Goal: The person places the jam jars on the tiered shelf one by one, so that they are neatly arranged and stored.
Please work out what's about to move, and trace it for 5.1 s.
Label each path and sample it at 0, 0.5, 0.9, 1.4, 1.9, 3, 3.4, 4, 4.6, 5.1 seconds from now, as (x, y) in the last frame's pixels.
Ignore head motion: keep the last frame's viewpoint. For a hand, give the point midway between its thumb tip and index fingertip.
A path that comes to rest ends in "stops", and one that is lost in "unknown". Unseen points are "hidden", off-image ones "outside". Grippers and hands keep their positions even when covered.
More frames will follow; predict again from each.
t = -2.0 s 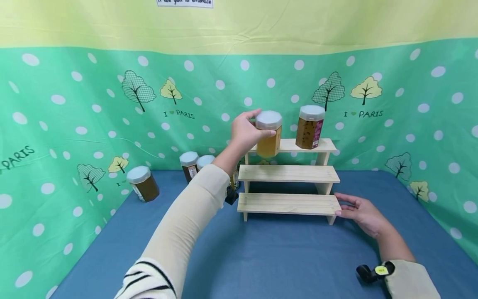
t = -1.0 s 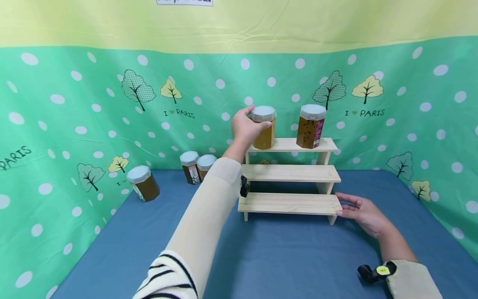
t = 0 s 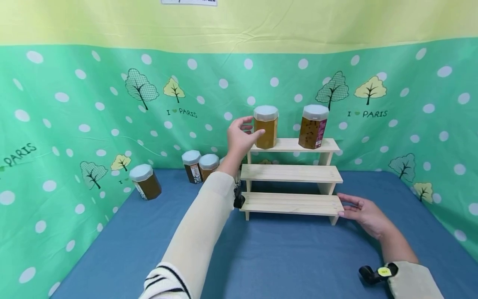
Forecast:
left hand: (256, 122) (253, 131) (252, 140) (242, 151) (229, 161) (200, 175) (191, 177) (167, 181) (138, 185) (129, 184)

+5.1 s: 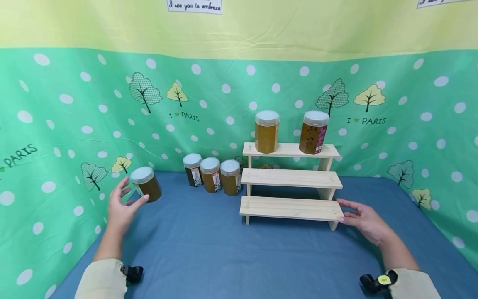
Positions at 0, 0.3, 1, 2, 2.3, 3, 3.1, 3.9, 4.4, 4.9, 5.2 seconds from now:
brown jam jar with pale lid: (146, 184) (146, 184) (147, 184) (148, 185) (150, 187) (155, 187) (156, 188) (166, 191) (174, 195) (182, 196) (187, 197)
left hand: (131, 186) (131, 185) (134, 179) (137, 178) (139, 179) (144, 178) (145, 179) (157, 183) (165, 186) (174, 188) (179, 189)

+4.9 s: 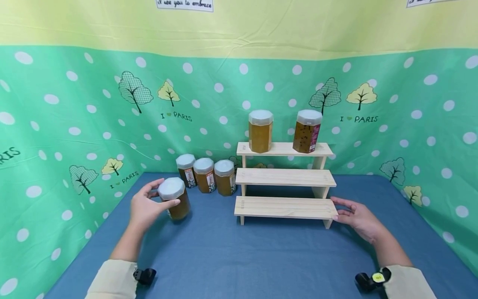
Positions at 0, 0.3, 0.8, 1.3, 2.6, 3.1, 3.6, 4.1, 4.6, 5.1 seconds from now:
brown jam jar with pale lid: (175, 199) (179, 199) (188, 199) (196, 199) (224, 194) (234, 191) (248, 188) (263, 186) (279, 184) (291, 178)
left hand: (166, 190) (171, 190) (181, 190) (190, 189) (219, 185) (230, 181) (244, 178) (260, 176) (277, 172) (290, 164)

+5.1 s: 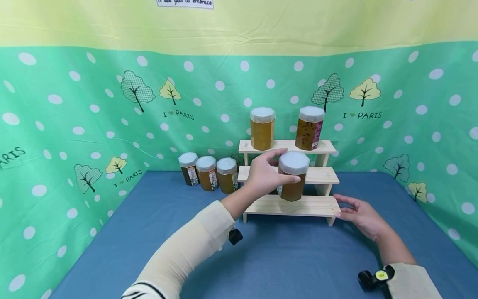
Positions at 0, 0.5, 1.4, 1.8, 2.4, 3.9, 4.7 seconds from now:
brown jam jar with pale lid: (293, 176) (304, 172) (311, 164) (312, 160) stops
left hand: (292, 162) (304, 159) (311, 152) (312, 149) (310, 147) (289, 164) (265, 172)

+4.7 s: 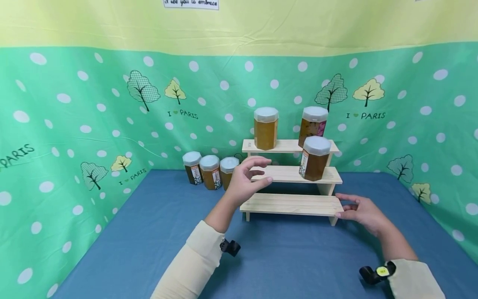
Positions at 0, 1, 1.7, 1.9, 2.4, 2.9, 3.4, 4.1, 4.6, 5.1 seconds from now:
left hand: (268, 170) (235, 175) (215, 172) (208, 172) (196, 171) (187, 170) (182, 166) (185, 162) stops

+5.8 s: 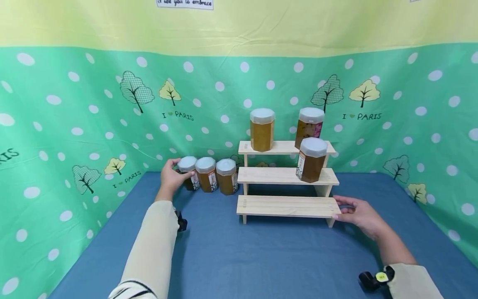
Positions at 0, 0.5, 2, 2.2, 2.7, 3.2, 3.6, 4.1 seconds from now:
dark jam jar with white patterned label: (190, 174) (188, 176) (187, 187) (187, 189) (190, 194) (196, 196) (201, 196) (210, 191)
left hand: (182, 166) (180, 169) (178, 179) (179, 180) (182, 185) (188, 188) (195, 187) (204, 182)

